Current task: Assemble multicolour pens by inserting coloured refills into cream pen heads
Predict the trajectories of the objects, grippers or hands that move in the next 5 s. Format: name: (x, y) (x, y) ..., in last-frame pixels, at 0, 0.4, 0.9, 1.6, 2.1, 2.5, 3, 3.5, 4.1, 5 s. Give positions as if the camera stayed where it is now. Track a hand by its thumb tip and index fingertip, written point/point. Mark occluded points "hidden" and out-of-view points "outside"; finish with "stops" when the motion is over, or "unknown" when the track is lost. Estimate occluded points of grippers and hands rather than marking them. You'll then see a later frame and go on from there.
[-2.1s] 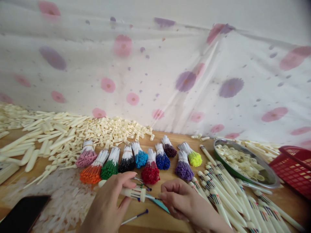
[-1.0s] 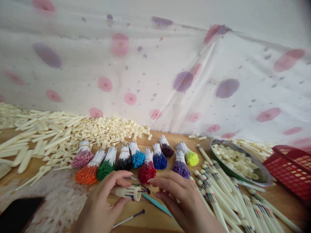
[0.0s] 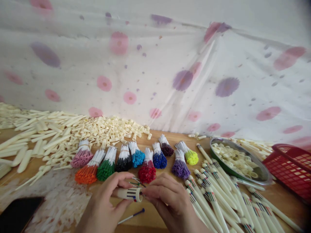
cream multicolour pen barrel: (124, 193) (120, 191) (120, 190) (122, 190) (130, 189) (126, 183) (129, 187) (128, 186) (132, 190) (137, 197)
purple-tipped refill: hidden hidden hidden hidden hidden hidden hidden (172, 177) (164, 199) (163, 205)
left hand: (123, 194)/(132, 178) (119, 191)/(130, 173) (120, 191)/(131, 173) (122, 188)/(132, 170) (135, 193)/(138, 177) (129, 183)/(132, 175) (133, 187)/(136, 179) (132, 190)/(137, 180) (131, 192)/(140, 184) (135, 199)/(146, 189)
right hand: (148, 195)/(140, 194) (140, 196)/(137, 195) (141, 203)/(139, 194) (138, 194)/(138, 194) (142, 184)/(142, 187) (181, 158)/(183, 164) (177, 164)/(178, 166) (186, 187)/(194, 205) (182, 205)/(197, 215) (180, 206)/(191, 216)

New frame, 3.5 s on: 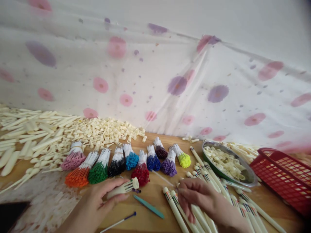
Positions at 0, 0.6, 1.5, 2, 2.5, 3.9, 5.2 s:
cream multicolour pen barrel: (121, 190) (125, 194) (129, 200) (130, 203) (129, 199) (129, 200) (131, 206)
purple-tipped refill: (164, 180) (156, 201) (154, 208) (153, 213) (148, 204) hidden hidden
left hand: (125, 193)/(130, 183) (123, 195)/(132, 187) (127, 202)/(138, 193) (129, 204)/(139, 194) (125, 204)/(136, 192) (128, 204)/(138, 192) (131, 211)/(142, 196)
right hand: (177, 189)/(184, 207) (172, 207)/(186, 217) (170, 209)/(181, 218) (168, 217)/(178, 227) (151, 195)/(152, 214) (148, 206)/(141, 207) (152, 209)/(144, 215)

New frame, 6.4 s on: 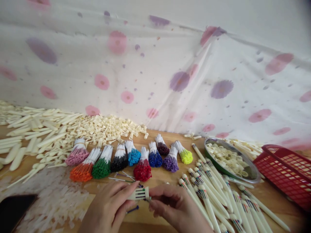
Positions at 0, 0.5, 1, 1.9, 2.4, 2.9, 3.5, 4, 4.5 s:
cream multicolour pen barrel: (133, 195) (134, 196) (120, 183) (120, 182) (121, 183) (127, 189) (128, 191) (129, 194) (133, 200)
yellow-tipped refill: hidden hidden hidden hidden (155, 190) (154, 192) (155, 194) (154, 196) (152, 204)
left hand: (133, 198)/(141, 183) (133, 198)/(138, 185) (126, 186)/(121, 185) (125, 183)/(123, 183) (122, 182)/(126, 176) (128, 190)/(134, 179) (127, 193)/(136, 182) (127, 196)/(137, 186) (131, 201)/(141, 188)
right hand: (147, 205)/(143, 200) (145, 205)/(146, 204) (191, 148)/(191, 154) unknown

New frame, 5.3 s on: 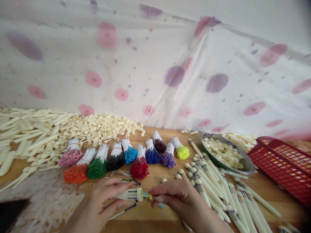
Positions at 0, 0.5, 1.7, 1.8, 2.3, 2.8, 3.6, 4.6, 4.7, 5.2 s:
cream multicolour pen barrel: (127, 195) (126, 194) (130, 197) (130, 197) (128, 193) (125, 196) (117, 185) (80, 197) (83, 204) (91, 209)
cream pen plunger cap: hidden hidden hidden hidden hidden hidden (83, 232) (90, 221) (104, 202) outside
left hand: (127, 197)/(134, 184) (125, 198)/(134, 184) (124, 200)/(135, 184) (124, 200)/(135, 184) (123, 195)/(132, 183) (124, 197)/(129, 193) (123, 185)/(120, 181) (82, 199)/(82, 193) (80, 205)/(82, 198) (93, 208)/(92, 206)
right hand: (153, 199)/(146, 201) (148, 196)/(142, 198) (141, 201)/(139, 213) (140, 201)/(140, 213) (138, 198)/(138, 200) (135, 197)/(139, 199) (150, 180)/(147, 183) (103, 222)/(103, 218) (114, 204)/(115, 201) outside/(94, 226)

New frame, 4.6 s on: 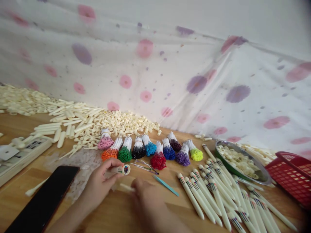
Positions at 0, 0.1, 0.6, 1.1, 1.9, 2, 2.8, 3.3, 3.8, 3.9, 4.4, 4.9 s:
cream multicolour pen barrel: (121, 170) (123, 174) (127, 180) (129, 184) (130, 183) (132, 183) (142, 174) (142, 177) (143, 182) (144, 181) (143, 178) (144, 182)
cream pen plunger cap: (128, 188) (145, 172) (148, 184) (142, 185) (146, 176) (148, 175) (154, 165) (156, 165) (160, 163) (158, 164) (151, 155) (152, 156)
left hand: (122, 171)/(122, 167) (121, 175)/(123, 170) (128, 180)/(129, 178) (128, 183)/(129, 180) (131, 186)/(135, 181) (133, 187)/(138, 181) (141, 181)/(144, 168) (137, 183)/(135, 188) (141, 179)/(139, 197) (142, 184)/(137, 195) (146, 184)/(144, 193) (147, 185)/(147, 187)
right hand: (132, 194)/(131, 191) (144, 180)/(145, 178) (143, 196)/(141, 185) (137, 194)/(139, 189) (144, 177)/(150, 188) (147, 173)/(152, 186) (151, 159)/(155, 173) (152, 156)/(158, 170) (156, 155)/(159, 170) (153, 156)/(156, 170) (164, 152)/(155, 163) (148, 162)/(137, 166)

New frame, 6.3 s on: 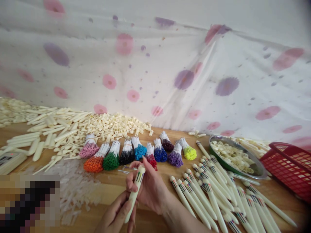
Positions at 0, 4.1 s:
cream multicolour pen barrel: (134, 194) (131, 188)
cream pen plunger cap: (142, 168) (139, 158)
right hand: (141, 160)/(133, 168) (141, 159)/(131, 159)

